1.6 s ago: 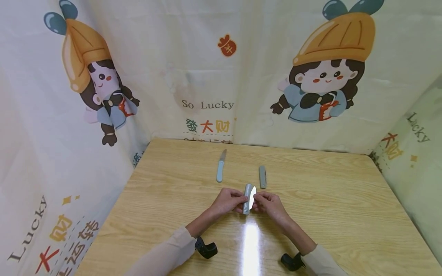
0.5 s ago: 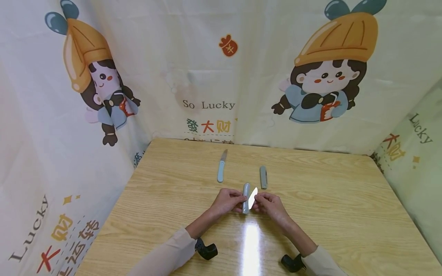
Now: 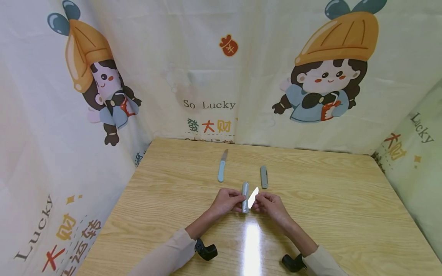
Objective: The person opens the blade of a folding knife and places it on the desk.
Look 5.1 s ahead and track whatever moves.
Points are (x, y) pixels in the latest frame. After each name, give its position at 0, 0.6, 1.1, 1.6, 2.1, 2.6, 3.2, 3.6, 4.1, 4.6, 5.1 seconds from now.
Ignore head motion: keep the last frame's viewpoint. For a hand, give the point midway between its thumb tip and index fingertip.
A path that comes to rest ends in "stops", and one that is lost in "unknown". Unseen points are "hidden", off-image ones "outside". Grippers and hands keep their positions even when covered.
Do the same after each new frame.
grey folding knife: (247, 199) (247, 201) (247, 203) (250, 207) (253, 215) stops
left hand: (246, 200) (248, 198) (247, 197) (248, 193) (249, 215) (249, 215) (248, 217) stops

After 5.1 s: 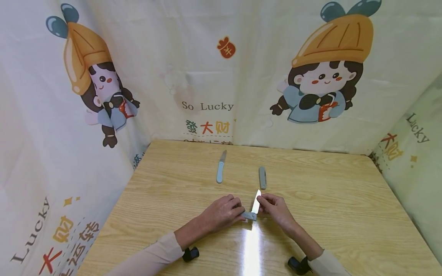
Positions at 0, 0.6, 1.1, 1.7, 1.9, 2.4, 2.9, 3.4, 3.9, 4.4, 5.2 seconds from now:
grey folding knife: (251, 215) (251, 213) (250, 210) (248, 208) (248, 207) (247, 204) (247, 202) (247, 201) (247, 195) (244, 183) (240, 173)
left hand: (244, 218) (243, 216) (241, 214) (239, 213) (238, 213) (238, 211) (235, 210) (236, 207) (238, 200) (239, 191) (240, 173)

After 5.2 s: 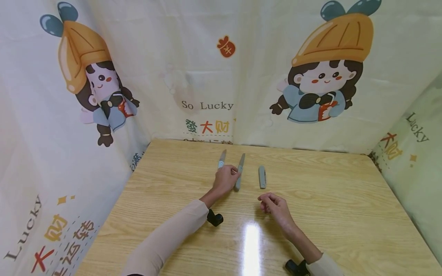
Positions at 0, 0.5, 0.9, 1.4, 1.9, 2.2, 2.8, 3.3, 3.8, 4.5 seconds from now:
left hand: (240, 173) (242, 172) (242, 171) (242, 169) (241, 170) (240, 171) (244, 186) (246, 198) (248, 205) (243, 203)
right hand: (261, 201) (260, 201) (261, 201) (259, 203) (260, 204) (260, 203) (263, 198) (266, 184) (264, 180) (260, 179)

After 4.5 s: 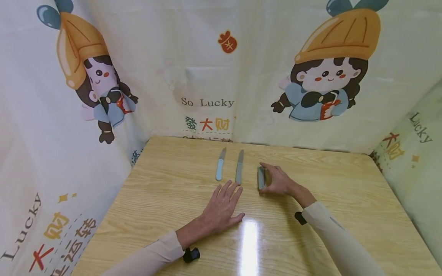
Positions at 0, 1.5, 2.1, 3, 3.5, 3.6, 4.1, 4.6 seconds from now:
grey folding knife: (261, 178) (246, 199) (246, 199) (246, 203) stops
right hand: (260, 178) (244, 201) (252, 187) (247, 201) stops

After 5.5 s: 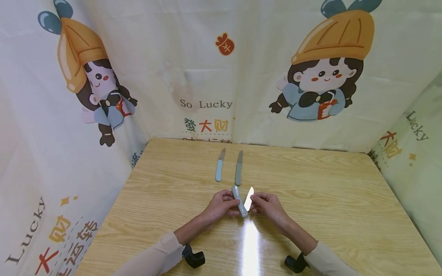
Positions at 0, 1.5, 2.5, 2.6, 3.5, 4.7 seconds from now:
left hand: (238, 201) (241, 209) (238, 212) (238, 213) (237, 215) (239, 211)

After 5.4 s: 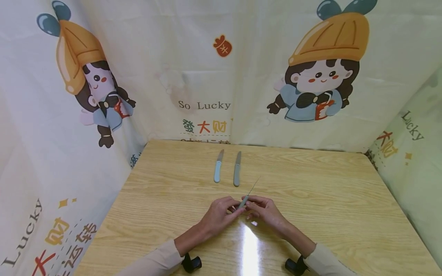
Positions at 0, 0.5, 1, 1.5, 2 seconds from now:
grey folding knife: (246, 199) (249, 194) (253, 181) (254, 174) (256, 170)
left hand: (244, 211) (243, 208) (236, 214) (237, 219) (236, 223)
right hand: (245, 203) (248, 197) (253, 183) (256, 175) (258, 172)

